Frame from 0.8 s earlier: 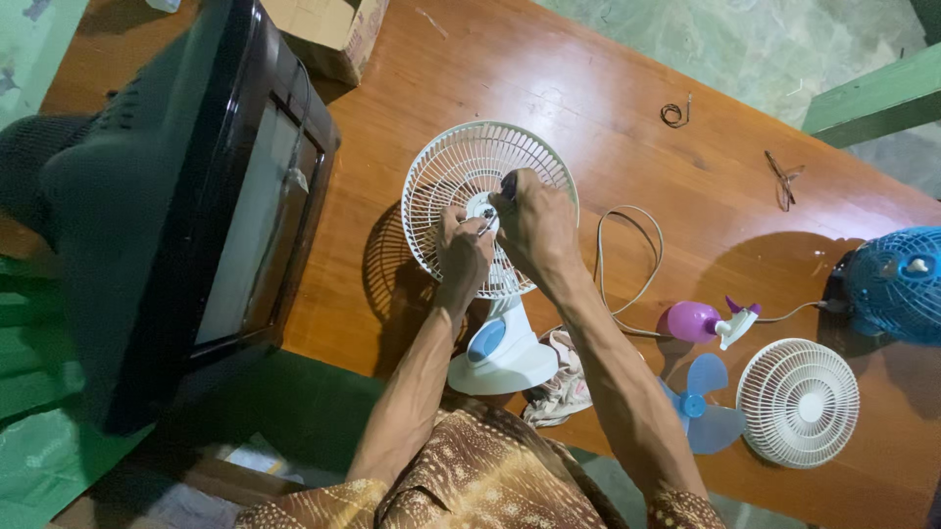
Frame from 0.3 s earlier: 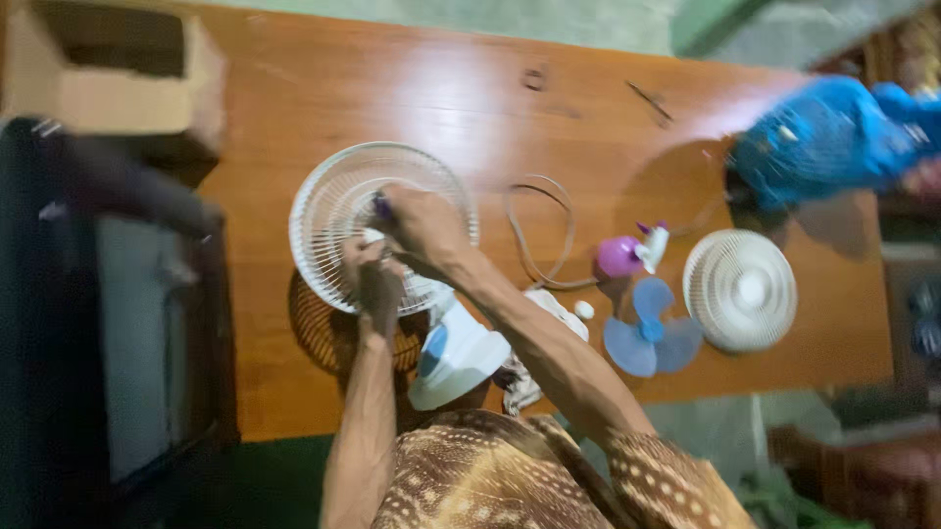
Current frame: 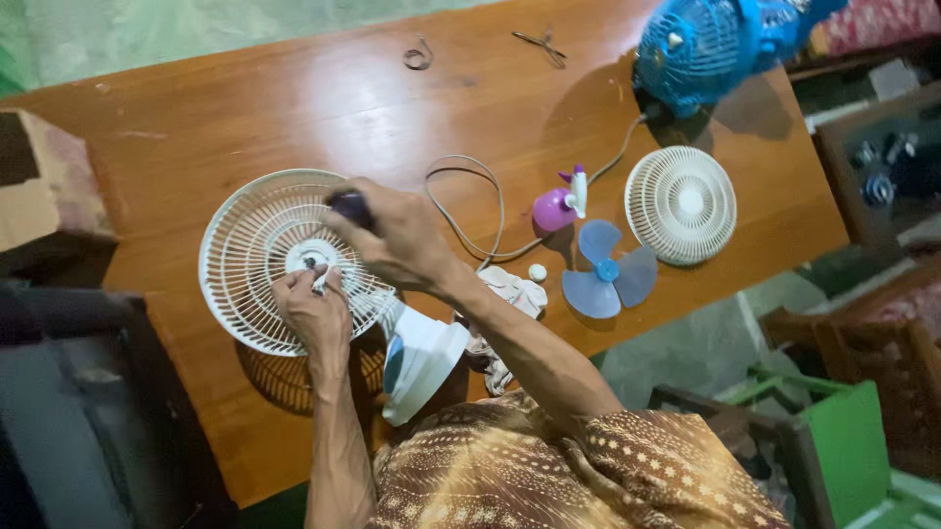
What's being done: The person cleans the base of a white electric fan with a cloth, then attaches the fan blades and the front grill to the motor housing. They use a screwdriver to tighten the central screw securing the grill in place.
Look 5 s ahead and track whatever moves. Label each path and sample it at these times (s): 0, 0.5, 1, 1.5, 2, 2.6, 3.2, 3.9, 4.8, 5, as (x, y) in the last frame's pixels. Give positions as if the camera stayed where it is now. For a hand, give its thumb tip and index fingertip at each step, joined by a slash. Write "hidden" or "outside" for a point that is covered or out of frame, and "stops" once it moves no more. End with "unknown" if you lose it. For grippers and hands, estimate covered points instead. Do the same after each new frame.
blue three-blade fan propeller: (607, 270) (607, 270) (607, 270) (607, 270) (607, 270) (625, 280) (628, 274) (491, 309) (273, 360) (249, 348)
screwdriver with purple-blue handle: (344, 215) (500, 265) (473, 288) (460, 298) (481, 293) stops
left hand: (335, 273)/(322, 269) (480, 292)/(466, 283) (475, 306)/(463, 296) (486, 298)/(484, 295) (567, 290)/(559, 289) (593, 295)/(577, 283) (621, 287)/(596, 270) (486, 343)/(480, 318) (301, 392)/(279, 378) (274, 394)/(248, 366)
right hand: (331, 219)/(340, 204) (519, 274)/(516, 261) (483, 299)/(487, 282) (479, 308)/(480, 299) (602, 297)/(601, 290) (617, 305)/(613, 308) (616, 304)/(615, 302) (501, 341)/(504, 328) (329, 364)/(303, 332) (319, 352)/(283, 325)

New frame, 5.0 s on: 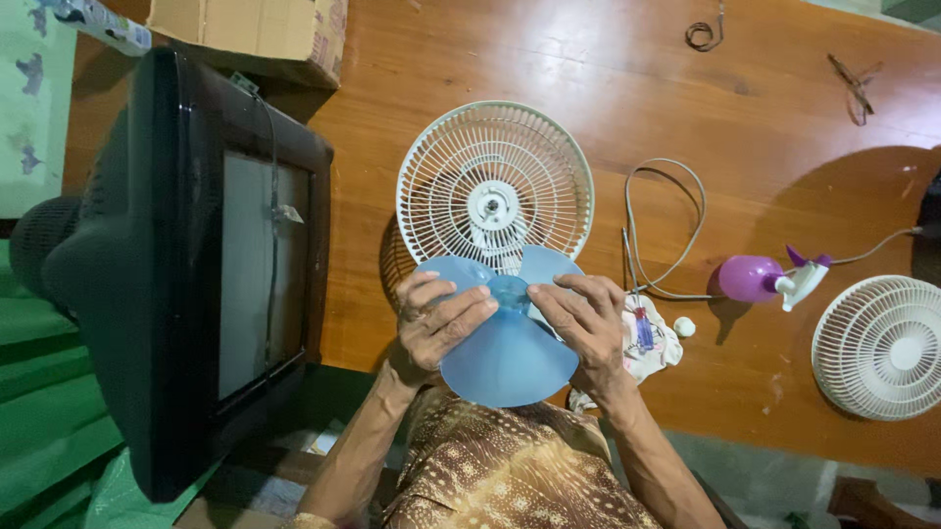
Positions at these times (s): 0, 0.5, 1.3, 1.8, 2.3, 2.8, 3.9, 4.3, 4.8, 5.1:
blue three-blade fan propeller: (507, 297) (508, 247) (511, 216) (508, 214) (507, 213) (505, 214) stops
left hand: (489, 336)/(491, 305) (498, 269)/(477, 237) (503, 210)/(496, 204) (502, 207)/(497, 205) (501, 211)/(491, 206) (499, 213)/(492, 205) (478, 233)/(478, 226) (473, 260)/(469, 248) (490, 275)/(481, 275) (513, 284)/(497, 291)
right hand: (537, 321)/(533, 287) (520, 264)/(528, 251) (521, 213)/(531, 217) (520, 213)/(534, 220) (519, 211)/(529, 212) (514, 213)/(529, 209) (589, 253)/(590, 237) (602, 281)/(603, 264) (623, 302)/(621, 281) (646, 315)/(640, 296)

